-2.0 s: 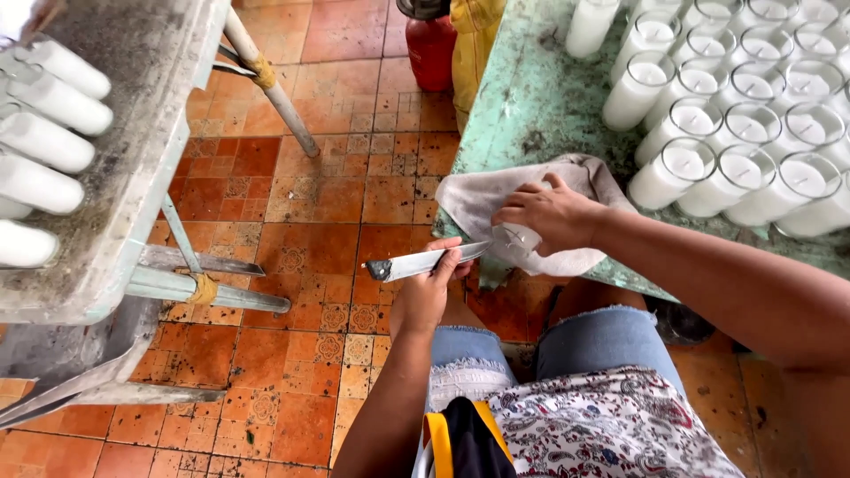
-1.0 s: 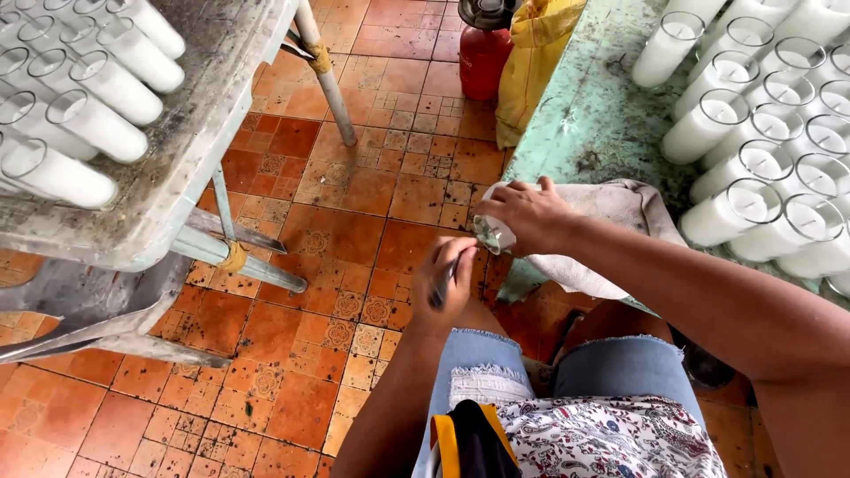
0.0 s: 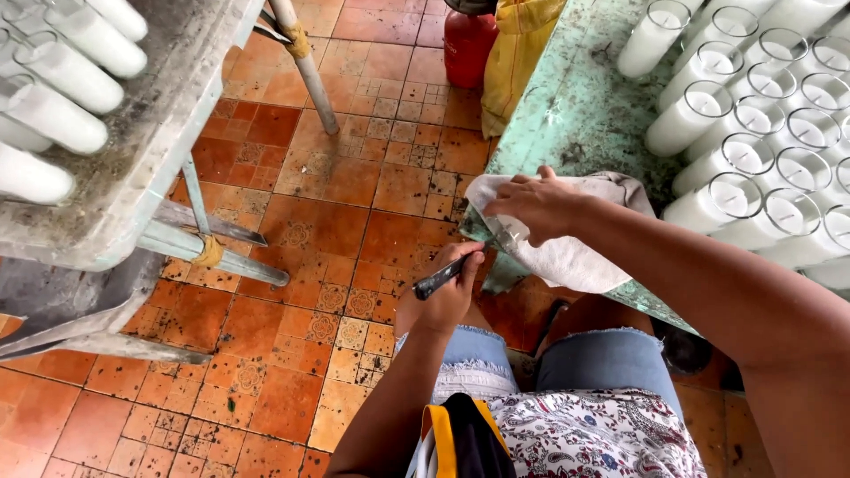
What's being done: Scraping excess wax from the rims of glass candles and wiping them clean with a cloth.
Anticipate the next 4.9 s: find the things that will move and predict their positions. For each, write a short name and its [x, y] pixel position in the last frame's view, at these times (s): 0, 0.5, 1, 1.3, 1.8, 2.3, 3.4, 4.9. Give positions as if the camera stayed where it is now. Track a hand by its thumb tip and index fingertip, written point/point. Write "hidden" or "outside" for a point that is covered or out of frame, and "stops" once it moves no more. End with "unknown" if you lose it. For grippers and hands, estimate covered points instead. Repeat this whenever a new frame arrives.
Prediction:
knife with black handle: [452, 271] [460, 282] [469, 270] [472, 272] [476, 303] [470, 297] [477, 302] [383, 224]
white candle in glass: [513, 227] [511, 225] [508, 226] [510, 226] [509, 224] [507, 224] [506, 221] [568, 186]
left hand: [478, 251]/[481, 242] [481, 249]/[487, 246] [493, 248]/[495, 247] [494, 247]/[496, 247] [498, 272]/[501, 268] [485, 259]/[490, 258] [483, 258]/[492, 249] [399, 206]/[401, 201]
right hand: [537, 241]/[487, 217] [537, 240]/[488, 216] [537, 243]/[486, 218] [537, 243]/[486, 219] [537, 243]/[485, 217] [536, 245]/[486, 219] [538, 239]/[488, 217] [546, 216]/[565, 154]

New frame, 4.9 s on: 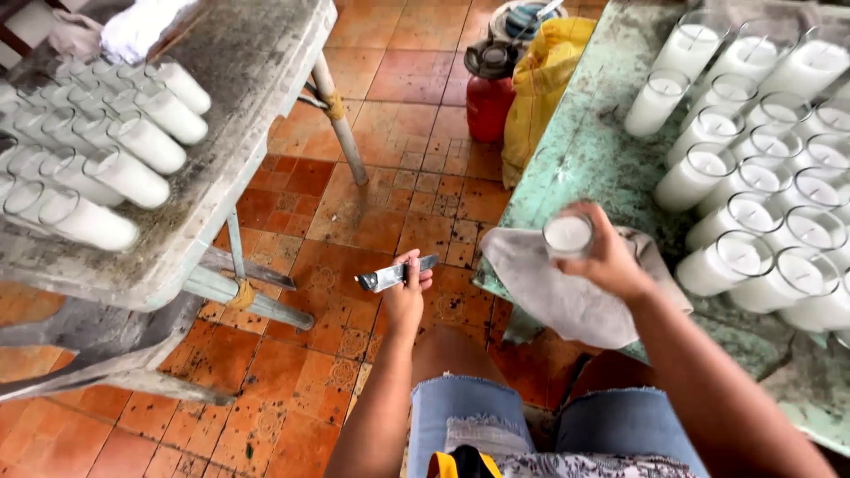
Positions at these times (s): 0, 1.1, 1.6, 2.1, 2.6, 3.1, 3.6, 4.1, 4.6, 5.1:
knife with black handle: [398, 274] [432, 292] [431, 289] [524, 324] [487, 291] [481, 307] [434, 257] [447, 261] [475, 261] [540, 284]
white candle in glass: [568, 240] [583, 258] [587, 258] [585, 259] [586, 258] [585, 259] [580, 263] [574, 263] [585, 264] [594, 271]
left hand: [413, 258]/[416, 253] [452, 278]/[454, 269] [442, 269]/[446, 257] [547, 303]/[552, 293] [520, 284]/[525, 273] [499, 278]/[487, 275] [452, 244]/[456, 235] [466, 244]/[472, 241] [481, 245]/[493, 237] [567, 273]/[567, 264]
right hand: [549, 269]/[565, 211] [553, 274]/[590, 230] [555, 276]/[596, 230] [556, 275]/[598, 233] [557, 275]/[596, 232] [555, 276]/[596, 233] [556, 285]/[592, 238] [553, 287]/[590, 233] [556, 285]/[594, 235] [560, 284]/[602, 240]

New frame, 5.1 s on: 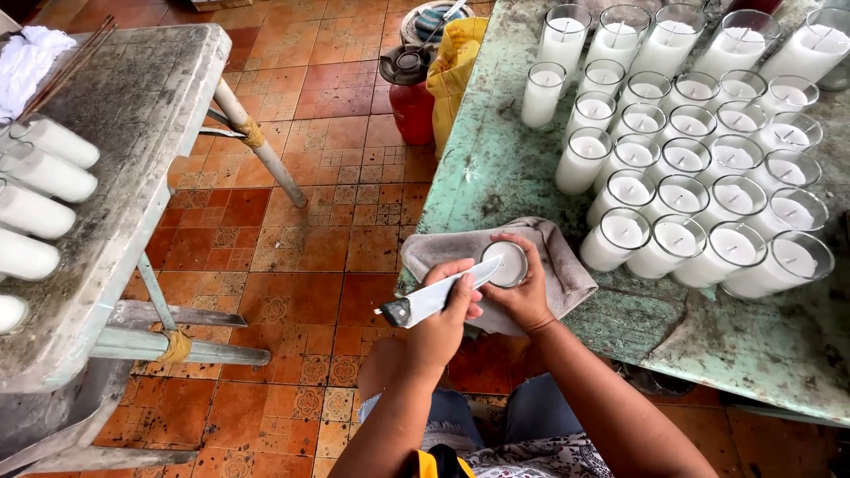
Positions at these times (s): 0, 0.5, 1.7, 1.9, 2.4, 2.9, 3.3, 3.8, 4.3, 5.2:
knife with black handle: [444, 291] [459, 290] [457, 292] [458, 292] [458, 292] [455, 294] [455, 293] [397, 269] [428, 267] [436, 257]
white candle in glass: [502, 267] [509, 272] [500, 271] [500, 272] [499, 272] [498, 273] [493, 273] [477, 259] stops
left hand: [466, 277]/[468, 266] [482, 272]/[486, 260] [471, 270]/[486, 259] [474, 270]/[489, 262] [478, 271]/[493, 265] [479, 273]/[494, 270] [482, 277]/[494, 275] [428, 253]/[434, 241] [454, 252]/[458, 238] [459, 248]/[465, 240]
right hand: [472, 284]/[506, 235] [475, 284]/[512, 237] [471, 286]/[503, 243] [472, 285]/[501, 244] [474, 291]/[493, 244] [479, 302]/[487, 248] [476, 303]/[480, 249] [465, 286]/[470, 231] [457, 297]/[478, 223] [458, 294]/[469, 234]

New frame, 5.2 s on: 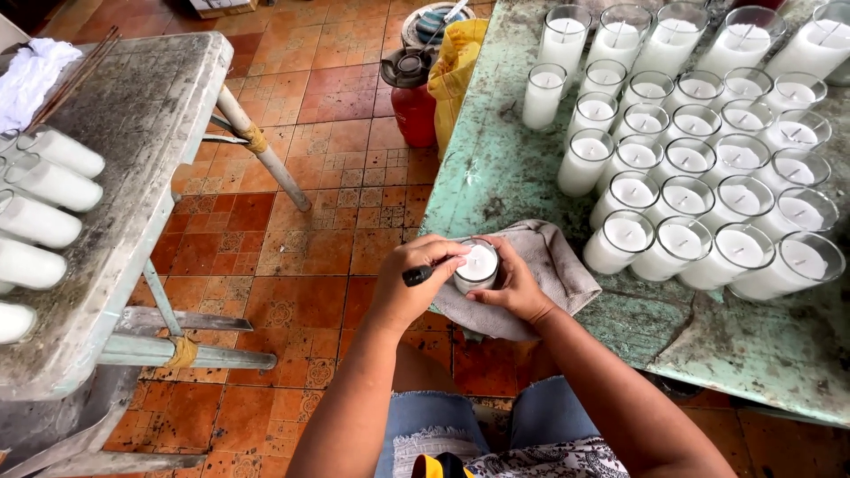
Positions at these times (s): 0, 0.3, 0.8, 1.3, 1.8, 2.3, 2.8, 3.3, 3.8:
knife with black handle: [438, 264] [409, 255] [348, 298] [314, 329] [381, 289] [344, 284] [396, 282] [452, 285] [456, 288]
white candle in glass: [475, 267] [474, 266] [469, 239] [470, 188] [491, 258] [485, 264] [495, 269] stops
left hand: [461, 255]/[467, 248] [448, 251]/[451, 239] [368, 279]/[369, 267] [325, 310]/[328, 299] [402, 279]/[407, 269] [367, 265]/[365, 255] [410, 265]/[420, 253] [468, 269]/[476, 257] [469, 268]/[485, 261]
right hand: [462, 300]/[472, 239] [464, 299]/[475, 239] [468, 234]/[473, 218] [479, 167]/[477, 180] [466, 280]/[498, 236] [461, 290]/[491, 233] [472, 289]/[497, 234] [471, 291]/[503, 236] [472, 294]/[497, 245]

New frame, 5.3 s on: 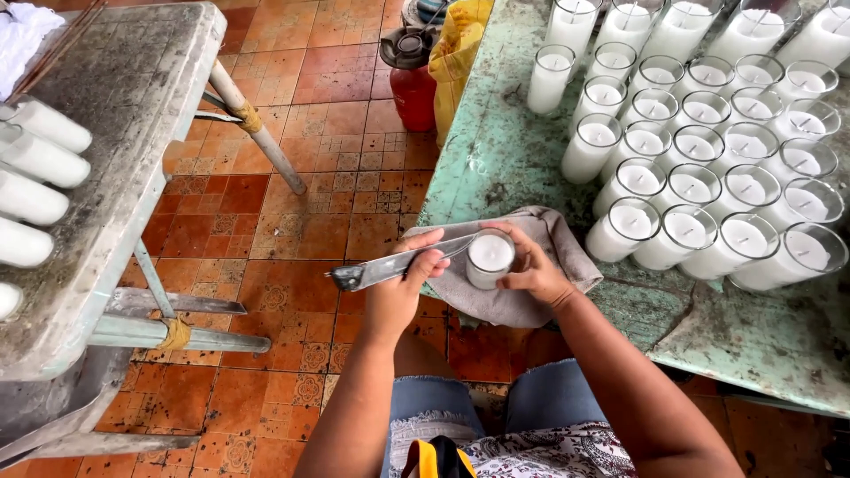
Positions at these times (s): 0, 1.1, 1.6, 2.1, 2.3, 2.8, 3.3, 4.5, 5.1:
knife with black handle: [402, 263] [449, 245] [358, 253] [275, 303] [269, 303] [358, 272] [393, 278] [372, 295] [365, 291]
white candle in glass: [489, 259] [485, 260] [484, 258] [473, 162] [465, 199] [484, 252] stops
left hand: [436, 253]/[438, 232] [474, 237]/[483, 229] [386, 236]/[388, 222] [289, 281]/[295, 268] [276, 277]/[282, 263] [379, 257]/[381, 248] [426, 263]/[429, 248] [401, 262]/[402, 248] [383, 272]/[382, 267]
right hand: [488, 287]/[484, 226] [462, 287]/[478, 234] [462, 290]/[482, 230] [489, 138]/[465, 151] [460, 186]/[467, 184] [457, 280]/[487, 223] [460, 285]/[491, 230] [468, 286]/[482, 222] [458, 283]/[487, 226]

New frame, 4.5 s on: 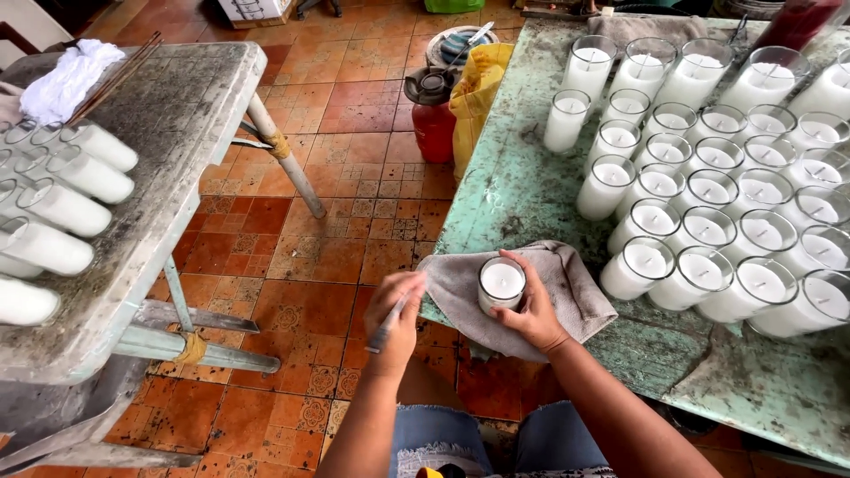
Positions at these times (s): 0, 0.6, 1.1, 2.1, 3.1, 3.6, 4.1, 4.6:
knife with black handle: [393, 316] [386, 313] [344, 306] [375, 309] [465, 332] [343, 297] [367, 296] [474, 311]
white candle in glass: [501, 285] [502, 284] [504, 285] [505, 288] [522, 275] [503, 282] stops
left hand: [422, 285]/[425, 272] [404, 295]/[403, 290] [357, 287]/[353, 279] [386, 286]/[389, 279] [486, 314]/[489, 306] [355, 276]/[353, 265] [382, 275]/[380, 260] [496, 288]/[498, 275]
right hand: [486, 313]/[502, 251] [476, 310]/[506, 255] [481, 309]/[504, 260] [482, 313]/[503, 261] [496, 291]/[529, 251] [483, 310]/[510, 251] [478, 309]/[513, 259] [483, 308]/[514, 259]

